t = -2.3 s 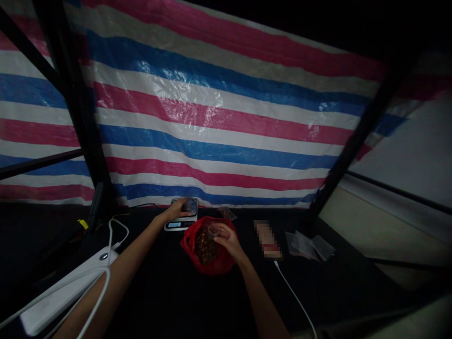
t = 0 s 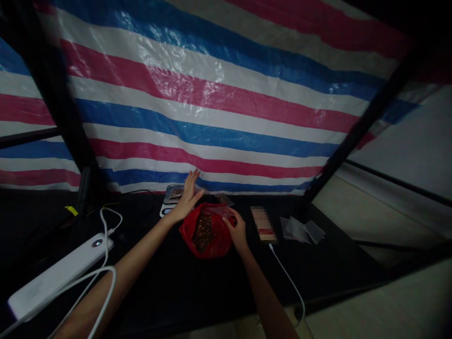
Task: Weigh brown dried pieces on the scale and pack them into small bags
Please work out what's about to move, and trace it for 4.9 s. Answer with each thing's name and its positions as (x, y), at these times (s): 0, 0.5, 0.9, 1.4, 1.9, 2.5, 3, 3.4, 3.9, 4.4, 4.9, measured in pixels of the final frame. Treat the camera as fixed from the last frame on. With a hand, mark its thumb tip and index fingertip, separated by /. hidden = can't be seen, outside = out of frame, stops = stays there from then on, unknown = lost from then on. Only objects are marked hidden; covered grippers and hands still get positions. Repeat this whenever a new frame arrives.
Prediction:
small clear zip bag: (176, 193) (176, 193) (176, 193) (176, 193) (176, 193) (187, 187) (186, 188) (184, 187) (181, 185) (176, 193) (178, 193)
small clear plastic scoop cup: (229, 218) (231, 216) (230, 218) (232, 217) (226, 215) (228, 217) (227, 218) (227, 219) (224, 218) (217, 222) (238, 215)
right hand: (225, 219)/(227, 209) (226, 219)/(229, 209) (226, 220)/(228, 209) (228, 218)/(229, 209) (223, 219)/(225, 209) (224, 220)/(226, 210) (223, 222)/(225, 212) (223, 222)/(224, 211) (222, 222)/(222, 212) (217, 228)/(217, 216) (234, 217)/(239, 209)

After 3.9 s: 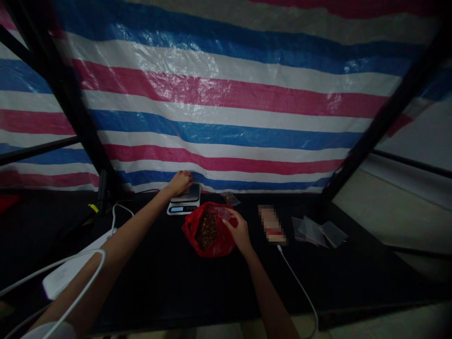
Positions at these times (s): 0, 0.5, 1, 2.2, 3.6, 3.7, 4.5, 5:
small clear zip bag: (186, 184) (180, 191) (183, 191) (184, 202) (190, 218) (190, 217) (187, 219) (186, 219)
small clear plastic scoop cup: (227, 216) (220, 219) (242, 213) stops
left hand: (194, 182)/(192, 183) (178, 207)/(176, 211) (187, 194)/(187, 185) (181, 196)/(189, 193) (185, 213)/(187, 212) (183, 212)/(186, 210) (182, 210)/(184, 211) (181, 210)/(183, 212)
right hand: (225, 220)/(226, 210) (219, 226)/(219, 214) (238, 215)/(244, 207) (240, 221)/(243, 214) (199, 212)/(198, 213) stops

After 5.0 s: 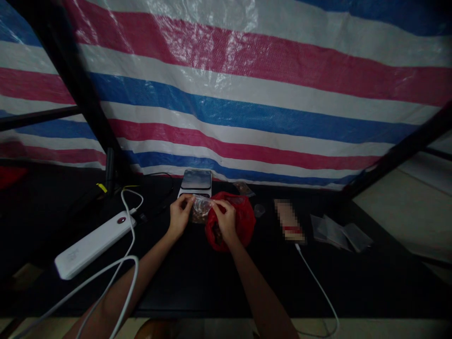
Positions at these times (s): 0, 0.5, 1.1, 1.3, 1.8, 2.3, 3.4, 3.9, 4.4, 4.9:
small clear zip bag: (201, 209) (205, 213) (204, 215) (203, 216) (203, 219) (204, 220) (212, 210) (195, 202) (158, 190) (158, 194)
small clear zip bag: hidden hidden hidden hidden hidden hidden hidden hidden (337, 234) (301, 201)
left hand: (195, 199)/(196, 200) (201, 203)/(202, 202) (202, 203)/(203, 202) (201, 203)/(201, 203) (204, 206)/(205, 207) (205, 208)/(207, 209) (198, 199)/(198, 203) (190, 195)/(188, 192) (170, 198)/(168, 197) (204, 197)/(209, 197)
right hand: (212, 203)/(211, 203) (215, 203)/(214, 203) (212, 204)/(210, 205) (212, 204)/(210, 204) (211, 206)/(209, 208) (210, 207)/(208, 207) (225, 199)/(219, 200) (227, 203)/(223, 196) (348, 251)/(344, 235) (304, 212)/(300, 203)

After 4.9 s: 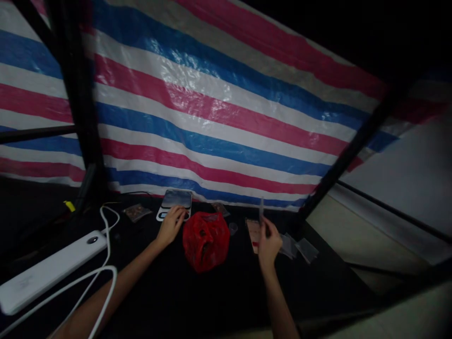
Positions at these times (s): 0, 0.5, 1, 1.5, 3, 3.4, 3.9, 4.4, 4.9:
small clear zip bag: (262, 213) (176, 200) (174, 202) (176, 207) (184, 215) (181, 214) (181, 212) (176, 189) (170, 195)
left hand: (185, 212)/(189, 212) (179, 208)/(181, 212) (180, 210)/(180, 216) (180, 217)/(181, 220) (190, 223)/(189, 206) (187, 218)/(186, 207) (187, 218)/(186, 207) (182, 195)/(180, 185) (207, 246)/(208, 229)
right hand: (264, 222)/(262, 215) (183, 215)/(181, 204) (183, 215)/(179, 213) (186, 214)/(183, 213) (190, 213)/(189, 213) (181, 217)/(183, 216) (188, 211)/(187, 208) (214, 240)/(214, 238) (210, 243)/(212, 240)

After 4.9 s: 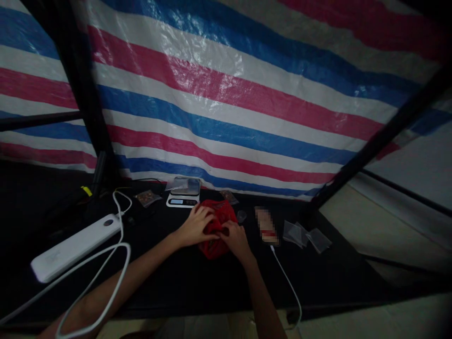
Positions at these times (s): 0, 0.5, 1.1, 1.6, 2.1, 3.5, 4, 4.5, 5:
small clear plastic scoop cup: (242, 216) (242, 216) (242, 216) (244, 215) (220, 218) (222, 214) (216, 214) (211, 216) (213, 216)
left hand: (216, 236)/(217, 220) (206, 233)/(206, 222) (204, 225)/(197, 227) (207, 227)/(200, 223) (204, 226)/(203, 228) (197, 220)/(200, 212) (196, 219)/(198, 212) (196, 218)/(201, 214) (195, 218)/(200, 204)
right hand: (219, 232)/(220, 229) (223, 228)/(219, 227) (236, 216)/(233, 209) (241, 216)/(247, 207) (223, 217)/(228, 207) (226, 212)/(223, 210) (219, 211)/(214, 208) (217, 214)/(209, 210) (218, 215)/(210, 210)

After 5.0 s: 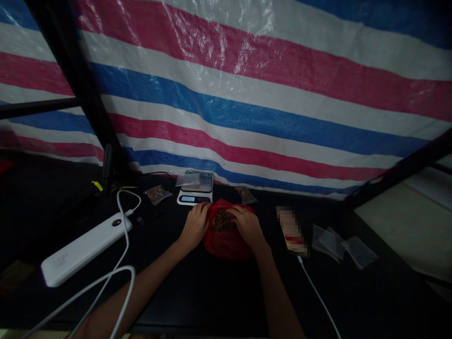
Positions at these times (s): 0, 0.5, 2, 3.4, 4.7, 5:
red plastic bag of dried pieces: (227, 231) (227, 232) (224, 234) (220, 240) stops
small clear zip bag: (190, 180) (190, 180) (190, 180) (195, 180) (214, 211) (213, 212)
small clear plastic scoop cup: (228, 218) (227, 219) (225, 223) (229, 213) (225, 209) (225, 209)
left hand: (208, 218)/(214, 204) (211, 223)/(212, 211) (213, 217)/(210, 215) (196, 185)/(198, 173) (218, 218)/(218, 201) (219, 220)/(219, 203)
right hand: (234, 217)/(226, 211) (234, 220)/(224, 212) (226, 224)/(220, 214) (230, 216)/(227, 205) (229, 213)/(227, 201) (229, 213)/(229, 200)

